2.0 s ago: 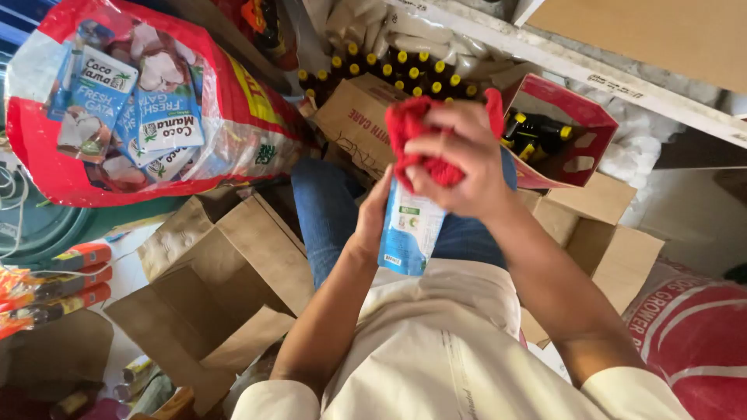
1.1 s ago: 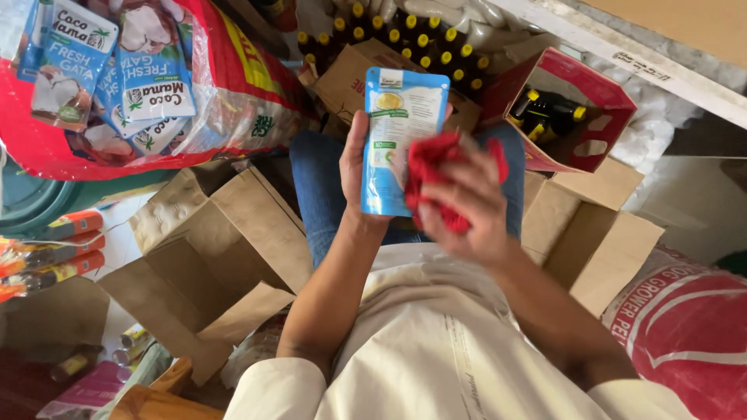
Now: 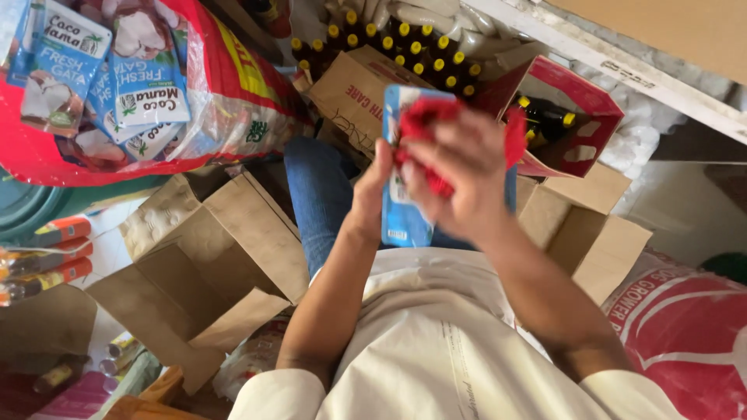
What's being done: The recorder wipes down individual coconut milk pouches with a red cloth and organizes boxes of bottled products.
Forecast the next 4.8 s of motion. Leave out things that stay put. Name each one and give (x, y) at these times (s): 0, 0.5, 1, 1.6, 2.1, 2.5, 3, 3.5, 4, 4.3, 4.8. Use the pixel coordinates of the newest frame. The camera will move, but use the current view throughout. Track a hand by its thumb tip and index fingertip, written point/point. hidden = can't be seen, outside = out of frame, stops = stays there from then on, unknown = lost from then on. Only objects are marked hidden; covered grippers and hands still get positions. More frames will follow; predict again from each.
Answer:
red cloth: (441, 140) (445, 204) (466, 202) (425, 226) (477, 184) (429, 205) (495, 193) (448, 208) (424, 186) (438, 136) (407, 180)
blue coconut milk pouch: (411, 169) (374, 127) (370, 125) (366, 125) (349, 133) (337, 131) (377, 114) (425, 164) (415, 137) (424, 200) (405, 147)
left hand: (378, 143)/(429, 140) (340, 110)/(382, 88) (345, 125)/(377, 71) (342, 135)/(355, 65) (331, 136)/(342, 84) (326, 148)/(324, 79) (354, 137)/(369, 92) (403, 149)/(424, 104) (362, 133)/(400, 97) (382, 165)/(430, 145) (353, 169)/(392, 126)
right hand: (408, 162)/(411, 141) (420, 222)/(456, 184) (410, 227)/(420, 172) (409, 252)/(416, 197) (417, 209)/(416, 165) (406, 223)/(423, 171) (505, 219)/(482, 161) (446, 217)/(450, 178) (392, 220)/(392, 187) (413, 158)/(419, 116) (382, 203)/(388, 161)

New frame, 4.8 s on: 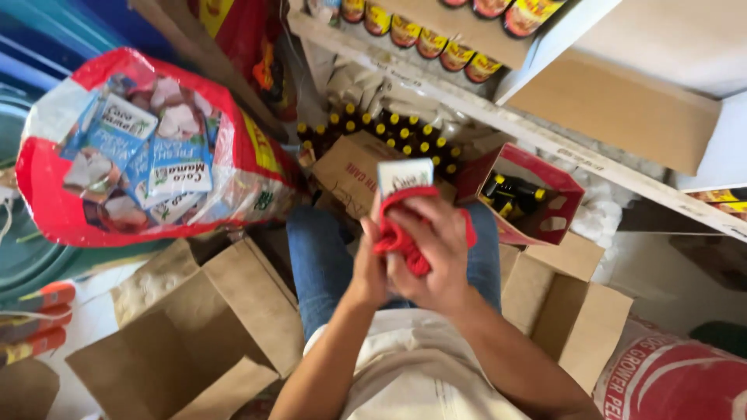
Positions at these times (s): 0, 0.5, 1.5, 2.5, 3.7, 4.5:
red cloth: (409, 231) (386, 249) (447, 254) (469, 185) (482, 213) (481, 219)
blue coconut milk pouch: (405, 204) (366, 197) (356, 189) (355, 91) hidden hidden
left hand: (361, 222)/(394, 187) (310, 211)/(347, 168) (317, 186)/(369, 169) (390, 110)/(330, 85) unknown
right hand: (387, 252)/(393, 215) (370, 280)/(368, 244) (444, 257)/(447, 228) (453, 196)/(467, 163) (470, 222)/(480, 204) (469, 227)/(483, 207)

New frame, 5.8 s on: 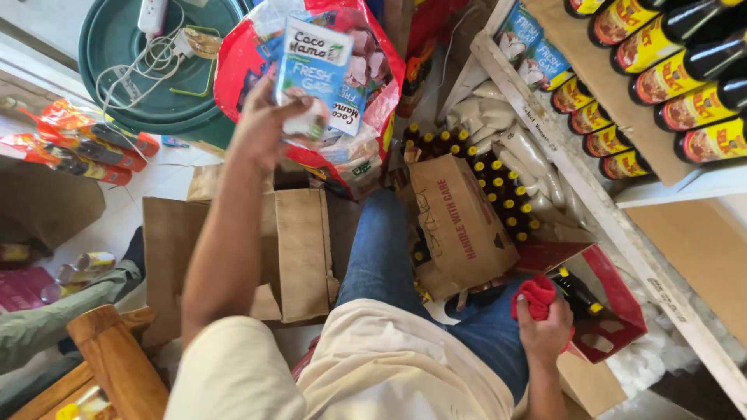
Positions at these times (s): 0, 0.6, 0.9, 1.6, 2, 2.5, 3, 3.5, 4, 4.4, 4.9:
red cloth: (537, 297) (507, 306) (514, 316) (585, 256) (514, 269) (548, 252) (548, 246) (504, 275) (514, 280) (560, 257) (558, 309)
blue coconut milk pouch: (310, 82) (531, 229) (530, 240) (520, 279) (516, 245) (497, 279) (491, 278) (528, 248) (526, 253) (507, 286) (555, 276)
left hand: (312, 106)/(307, 88) (513, 271)/(525, 235) (502, 274)/(523, 240) (510, 233)/(552, 231) (492, 207)/(533, 204) (487, 216)/(542, 241) (474, 217)/(535, 250) (463, 207)/(530, 247) (472, 211)/(537, 235) (489, 252)/(538, 250) (522, 278)/(551, 217)
right hand: (521, 295)/(538, 288) (528, 285)/(527, 262) (523, 299)/(524, 286) (556, 263)/(579, 243) (491, 287)/(502, 268) (530, 259)/(541, 244) (519, 271)/(535, 248) (476, 305)/(492, 276) (483, 306)/(493, 276) (538, 272)/(552, 252) (584, 285)/(561, 253)

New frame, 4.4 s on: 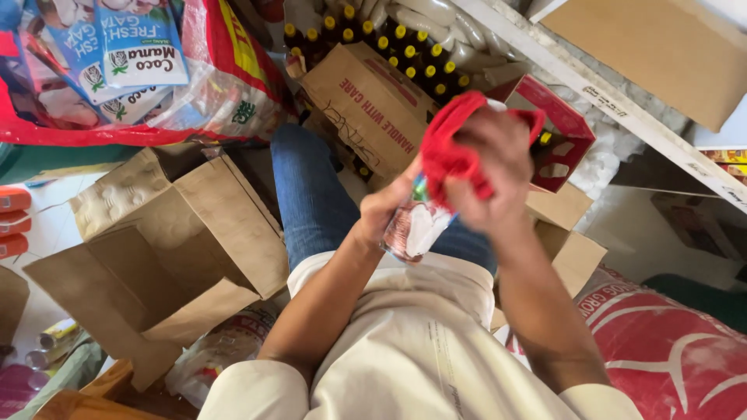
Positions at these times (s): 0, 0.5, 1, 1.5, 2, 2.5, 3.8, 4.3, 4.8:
red cloth: (461, 146) (496, 187) (486, 167) (497, 121) (439, 181) (431, 188) (469, 142) (474, 127) (484, 150)
blue coconut milk pouch: (426, 201) (463, 169) (456, 150) (450, 191) (448, 139) (439, 141) (430, 193) (438, 198) (421, 136)
left hand: (392, 174)/(446, 143) (431, 189)/(441, 100) (456, 163)/(450, 95) (396, 137)/(461, 126) (370, 129)/(442, 125) (358, 129)/(442, 123) (393, 138)/(450, 130) (410, 152)/(456, 150) (400, 104)/(446, 108)
right hand: (445, 174)/(452, 144) (511, 151)/(478, 129) (509, 183)/(490, 144) (459, 160)/(467, 130) (407, 231)/(408, 202) (394, 241)/(395, 215) (449, 176)/(450, 141) (459, 158)/(466, 125) (460, 185)/(488, 146)

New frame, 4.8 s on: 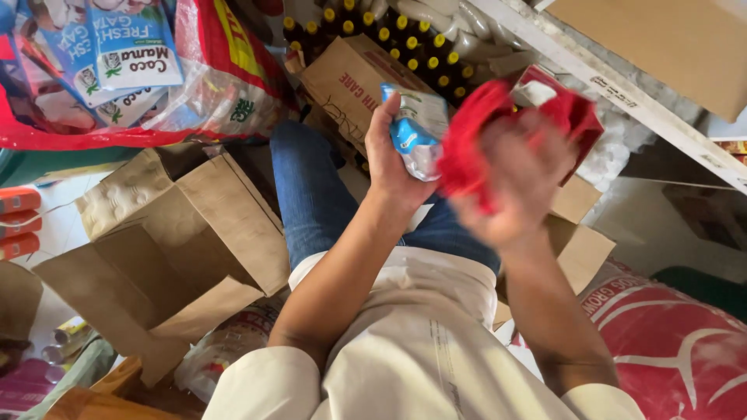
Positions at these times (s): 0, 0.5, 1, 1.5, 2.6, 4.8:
red cloth: (479, 142) (452, 168) (434, 194) (439, 194) (493, 176) (500, 164)
blue coconut milk pouch: (417, 128) (400, 130) (371, 110) (356, 115) (424, 209) hidden
left hand: (395, 96)/(442, 100) (382, 111)/(410, 105) (374, 119)/(320, 75) (379, 153)/(361, 60) (432, 234)/(464, 193) unknown
right hand: (454, 179)/(482, 138) (417, 204)/(413, 179) (423, 198)/(424, 171) (426, 201)/(435, 164) (480, 188)/(484, 172) (481, 155)/(507, 147)

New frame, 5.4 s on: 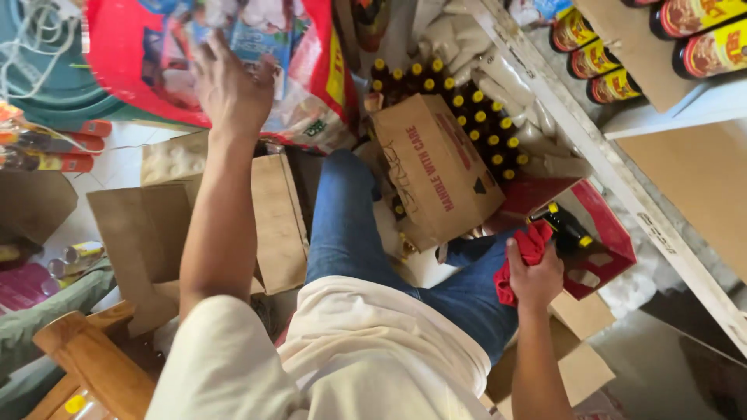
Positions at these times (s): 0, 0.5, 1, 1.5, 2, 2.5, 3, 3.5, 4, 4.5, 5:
red cloth: (525, 257) (521, 259) (455, 287) (467, 288) (462, 218) (467, 227) (421, 268) (482, 249) (478, 248) (596, 240) (483, 279)
blue coconut milk pouch: (261, 41) (248, 62) (411, 284) (438, 225) (437, 253) (432, 252) (452, 208) (449, 237) (446, 230) (467, 252) (471, 226)
left hand: (271, 66)/(224, 29) (249, 95)/(195, 50) (394, 302)/(423, 228) (427, 229)/(464, 186) (422, 214)/(459, 197) (427, 210)/(462, 210) (409, 184)/(463, 187) (441, 228)/(478, 192) (419, 175)/(489, 189) (455, 224)/(495, 231) (459, 188)/(507, 217)
right hand: (509, 241)/(539, 241) (510, 245)/(531, 241) (492, 274)/(458, 238) (472, 280)/(484, 244) (440, 247)/(479, 184) (448, 239)/(469, 186) (412, 292)/(422, 242) (471, 259)/(491, 214) (443, 272)/(455, 242) (616, 224)/(639, 216) (455, 300)/(506, 254)

